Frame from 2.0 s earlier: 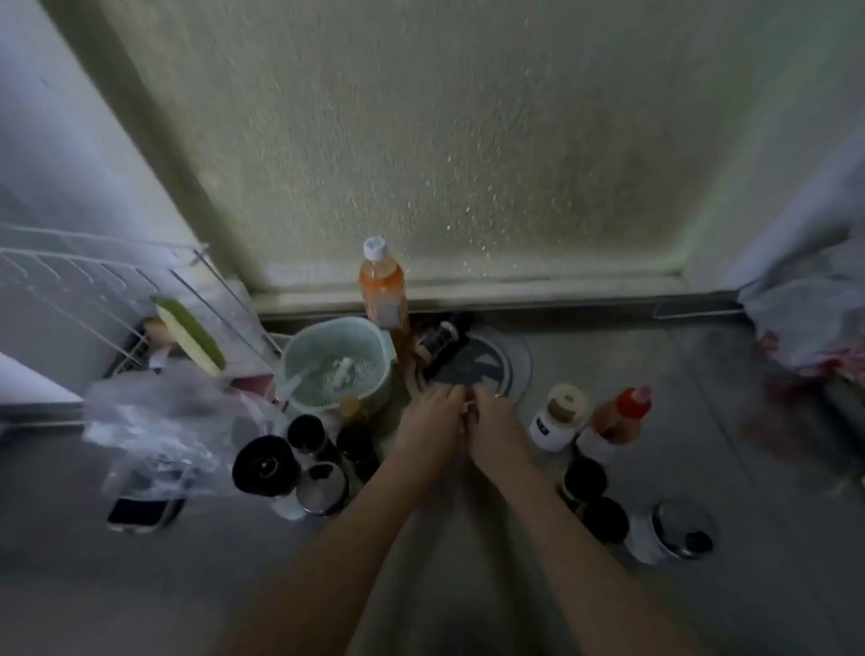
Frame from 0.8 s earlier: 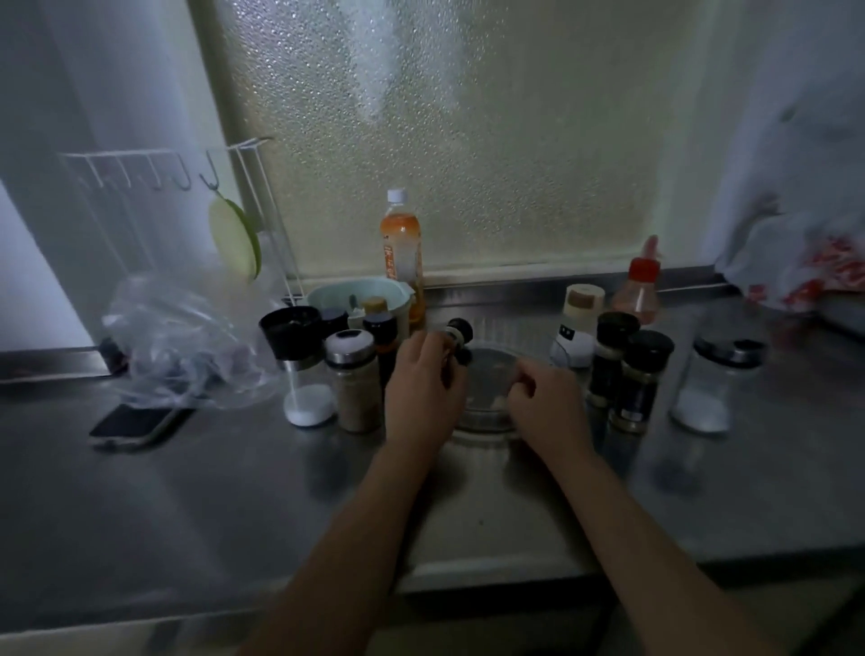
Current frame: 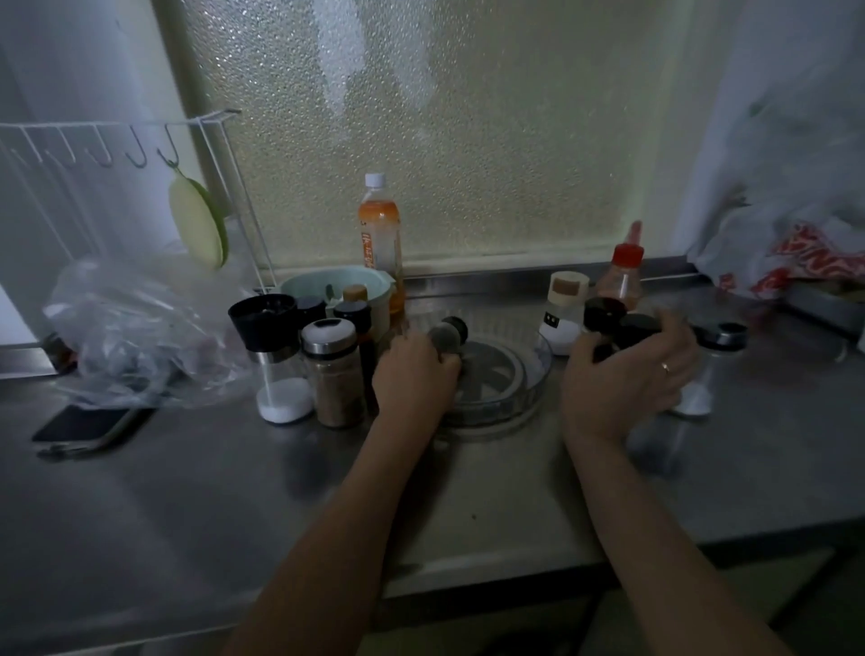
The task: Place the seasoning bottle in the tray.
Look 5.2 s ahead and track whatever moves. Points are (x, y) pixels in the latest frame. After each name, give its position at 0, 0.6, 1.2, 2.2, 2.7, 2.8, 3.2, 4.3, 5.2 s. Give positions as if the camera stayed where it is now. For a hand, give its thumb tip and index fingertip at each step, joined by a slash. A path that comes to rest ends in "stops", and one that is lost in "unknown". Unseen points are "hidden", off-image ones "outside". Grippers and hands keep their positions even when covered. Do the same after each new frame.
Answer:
small black-capped spice grinder: (447, 337) (443, 312) (451, 332) (451, 332) hidden hidden hidden hidden (534, 292)
small black-capped spice grinder: (635, 338) (592, 311) (504, 328) (504, 328) (504, 328) (504, 328) (504, 328) (504, 328) (439, 347)
small black-capped spice grinder: (601, 322) (601, 322) (600, 321) (543, 305) (541, 300) (461, 300) stops
steel-lidded jar of brown spice: (334, 373) (334, 373) (324, 364) (391, 271) (439, 303) (438, 302) (459, 230) stops
steel-lidded jar of white seasoning: (707, 369) (707, 369) (707, 369) (707, 369) (707, 369) (707, 369) (700, 361) (544, 324) (496, 331)
dark-capped red spice bottle: (357, 331) (357, 331) (357, 331) (357, 331) (357, 331) (357, 331) (364, 329) (436, 316) (428, 245)
left hand: (446, 348)/(428, 354) (460, 341)/(442, 319) (398, 328)/(371, 300) (409, 287)/(363, 228) (447, 312)/(425, 275) (426, 312)/(403, 274) (390, 341)/(341, 307) (450, 332)/(413, 299) (459, 337)/(436, 339)
right hand: (600, 336)/(657, 315) (555, 312)/(616, 272) (589, 317)/(645, 289) (513, 333)/(535, 307) (529, 324)/(538, 308) (575, 314)/(603, 296) (660, 349)/(755, 339) (512, 331)/(539, 307) (504, 310)/(519, 289)

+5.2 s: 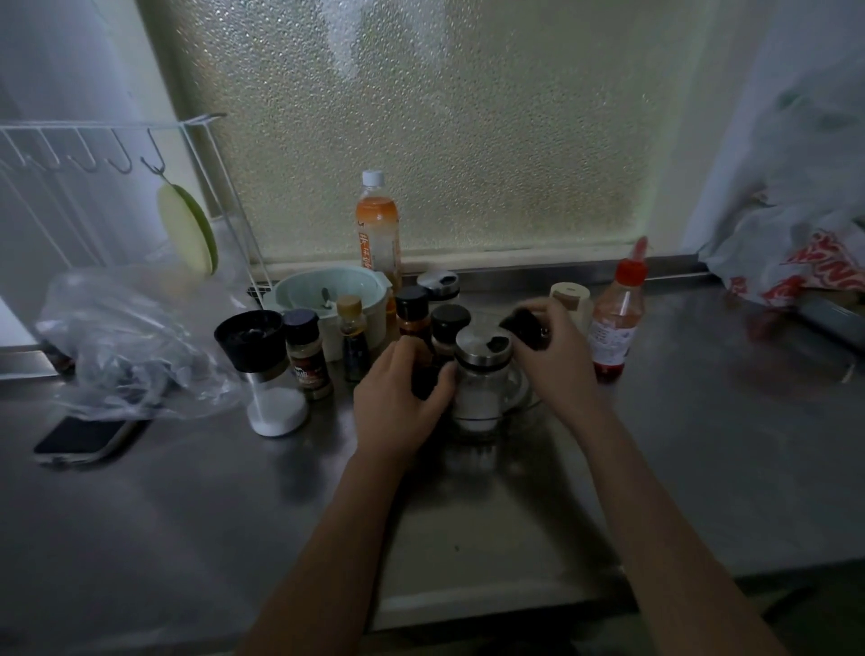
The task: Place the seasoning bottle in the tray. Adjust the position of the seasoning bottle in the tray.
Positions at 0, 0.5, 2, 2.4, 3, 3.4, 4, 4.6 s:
clear round turntable tray: (473, 399) (473, 399) (473, 399) (473, 399) (473, 399) (473, 399) (473, 399) (475, 377)
small black-capped spice grinder: (524, 331) (465, 301) (469, 293) stops
small black-capped spice grinder: (427, 379) (417, 336) (475, 276) stops
dark-capped beige spice bottle: (308, 354) (308, 354) (308, 354) (308, 354) (308, 354) (308, 354) (308, 354) (303, 336)
large black-topped salt grinder: (265, 373) (265, 373) (341, 299) (427, 336) (412, 329) (429, 331) (422, 341) (439, 278)
beige-capped salt bottle: (570, 308) (570, 308) (569, 292) (520, 320) (511, 324) (514, 321) (487, 353) (487, 353)
left hand: (450, 363)/(428, 361) (374, 286)/(395, 311) (390, 281)/(334, 266) (464, 312)/(419, 284) (438, 300)/(396, 278) (454, 305)/(422, 283) (416, 316)/(385, 291) (323, 335)/(300, 341)
right hand: (498, 331)/(515, 308) (481, 329)/(481, 281) (572, 289)/(629, 265) (502, 317)/(544, 276) (492, 322)/(528, 284) (499, 325)/(523, 285) (553, 332)/(556, 314) (556, 344)/(547, 348)

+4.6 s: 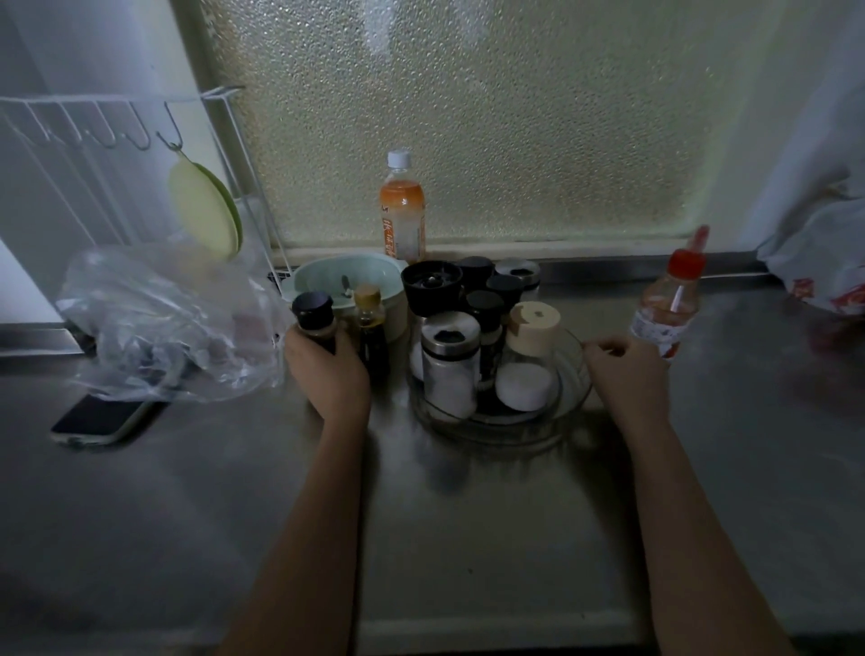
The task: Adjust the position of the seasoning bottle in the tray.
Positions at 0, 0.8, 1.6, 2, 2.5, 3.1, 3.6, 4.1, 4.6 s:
clear round turntable tray: (500, 387) (511, 401) (511, 401) (511, 401) (511, 401) (511, 401) (497, 399) (500, 414) (487, 426)
steel-lidded jar of white seasoning: (450, 365) (450, 365) (450, 365) (450, 365) (450, 365) (450, 365) (450, 365) (418, 331) (409, 267)
dark-capped beige spice bottle: (316, 329) (453, 328) (474, 339) stops
red-nozzled sauce bottle: (666, 308) (661, 311) (653, 293) (582, 317) (581, 332) (580, 344) (583, 337) stops
small yellow-capped dark bottle: (372, 334) (372, 334) (371, 324) (364, 307) (508, 354) (491, 387) (509, 403) stops
left hand: (340, 326)/(316, 331) (479, 334)/(442, 313) (400, 327)/(355, 314) (387, 313)/(351, 297) (519, 361)/(491, 317) (463, 359)/(439, 343) (406, 335)/(429, 337) (436, 326)/(419, 335) (423, 262)/(403, 268)
right hand: (591, 347)/(581, 351) (620, 321)/(698, 311) (611, 303)/(665, 281) (539, 340)/(587, 324) (536, 351)/(582, 336) (565, 347)/(589, 318) (534, 379)/(550, 412) (525, 397)/(551, 432) (588, 328)/(603, 308)

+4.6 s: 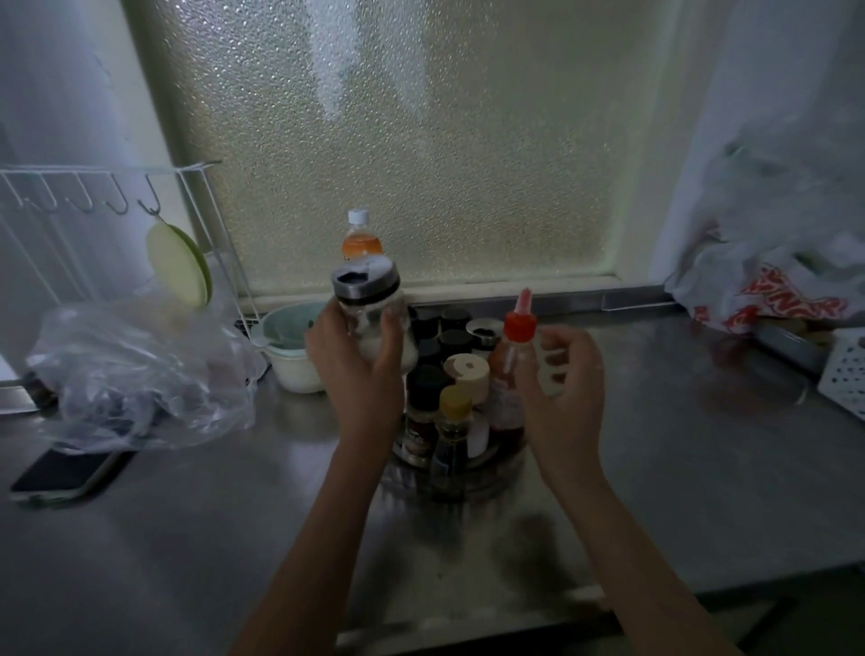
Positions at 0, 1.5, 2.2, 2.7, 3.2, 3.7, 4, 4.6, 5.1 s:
steel-lidded jar of white seasoning: (373, 311) (553, 299) (493, 418) (478, 354) stops
beige-capped salt bottle: (469, 392) (469, 392) (469, 392) (434, 411) (451, 437) (482, 421) (508, 375) stops
red-nozzled sauce bottle: (512, 375) (501, 394) (389, 399) (376, 398) (369, 381) (439, 367) (470, 348) (523, 365) (538, 380)
small yellow-capped dark bottle: (453, 436) (453, 436) (453, 436) (453, 436) (453, 436) (453, 436) (453, 436) (444, 430) (475, 411)
left hand: (386, 307)/(368, 312) (530, 364)/(508, 327) (386, 347)/(361, 301) (371, 344)/(356, 311) (366, 321)/(350, 293) (467, 321)/(443, 294) (427, 383)/(398, 334) (460, 432)/(456, 393) (469, 394)/(465, 351)
right hand: (522, 353)/(534, 337) (522, 303)/(542, 293) (476, 431)/(504, 391) (412, 382)/(434, 335) (436, 419)/(444, 380) (430, 386)/(457, 343) (457, 346)/(488, 318) (510, 361)/(539, 341) (528, 376)/(553, 360)

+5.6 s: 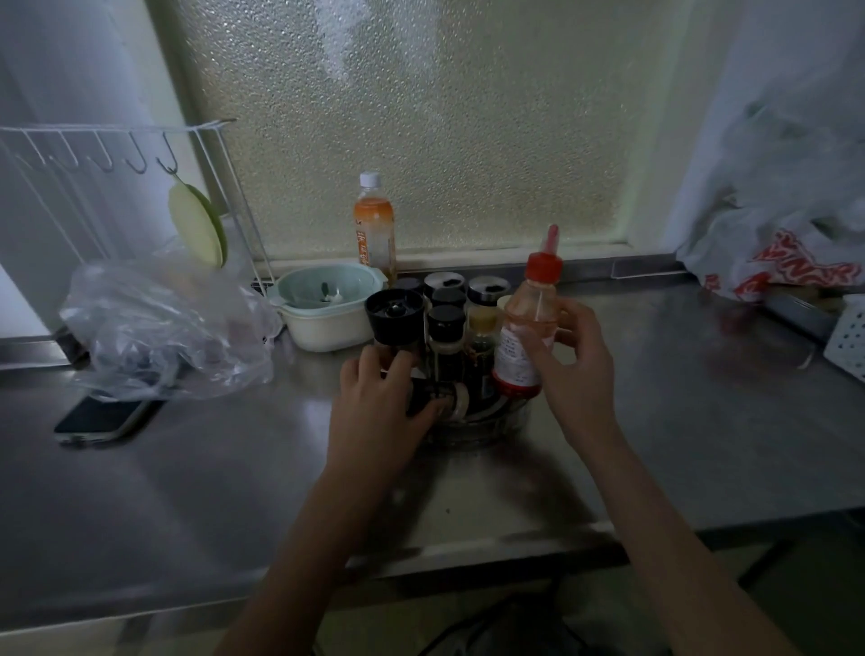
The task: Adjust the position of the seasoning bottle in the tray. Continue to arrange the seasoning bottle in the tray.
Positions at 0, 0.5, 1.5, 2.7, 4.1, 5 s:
dark-capped beige spice bottle: (435, 398) (435, 386) (438, 376) (438, 376) hidden hidden
red-nozzled sauce bottle: (527, 327) (511, 336) (461, 308) (561, 349) (524, 336) (511, 340)
small yellow-capped dark bottle: (482, 349) (482, 349) (542, 344) (648, 382) (591, 351) (514, 427)
left hand: (438, 402)/(412, 370) (466, 367)/(440, 347) (479, 295)/(452, 290) (492, 315)/(509, 292) (494, 277)/(510, 255) (485, 310)/(499, 281)
right hand: (521, 327)/(547, 301) (497, 338)/(532, 309) (549, 303)/(566, 306) (570, 314)/(575, 301) (517, 299)/(530, 286) (469, 423)/(480, 423)

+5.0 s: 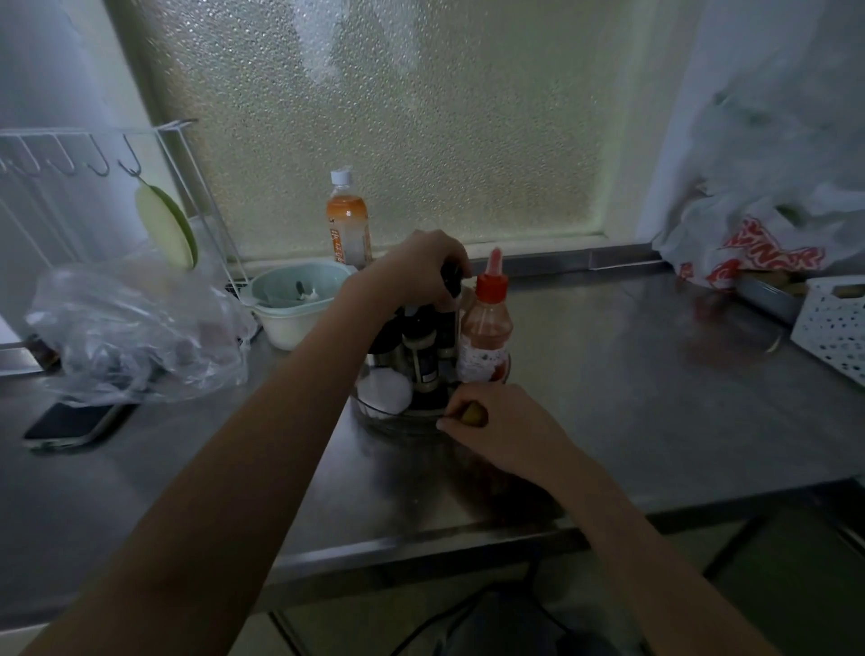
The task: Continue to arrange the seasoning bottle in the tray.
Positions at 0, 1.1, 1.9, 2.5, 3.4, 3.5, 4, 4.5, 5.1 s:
clear round turntable tray: (432, 379) (423, 383) (403, 375) stops
dark-capped red spice bottle: (353, 290) (353, 290) (353, 290) (331, 267) (294, 297) (296, 297) (319, 304) (318, 292) (358, 285)
dark-capped beige spice bottle: hidden (342, 313) (342, 302) (310, 287) (275, 314) (276, 314) (296, 320) (293, 308) (339, 310)
large black-topped salt grinder: (384, 371) (384, 371) (352, 339) (346, 326) (349, 290) (355, 290) (370, 304) (379, 304) (387, 269)
small yellow-capped dark bottle: (473, 417) (452, 405) (402, 321) (431, 349) (427, 263) (423, 255) (443, 257) (462, 258) (498, 270)
left hand: (452, 303)/(466, 274) (351, 330)/(355, 316) (376, 320)/(371, 283) (361, 281)/(353, 272) (324, 292)/(304, 282) (326, 292)/(307, 281) (350, 302)/(332, 287) (354, 292)/(339, 273) (391, 301)/(370, 281)
right hand: (437, 415)/(449, 415) (428, 406)/(451, 412) (349, 323)/(374, 290) (356, 316)/(377, 292) (349, 282)/(362, 259) (362, 284)/(374, 261) (391, 299)/(393, 276) (402, 293)/(396, 268) (416, 291)/(438, 277)

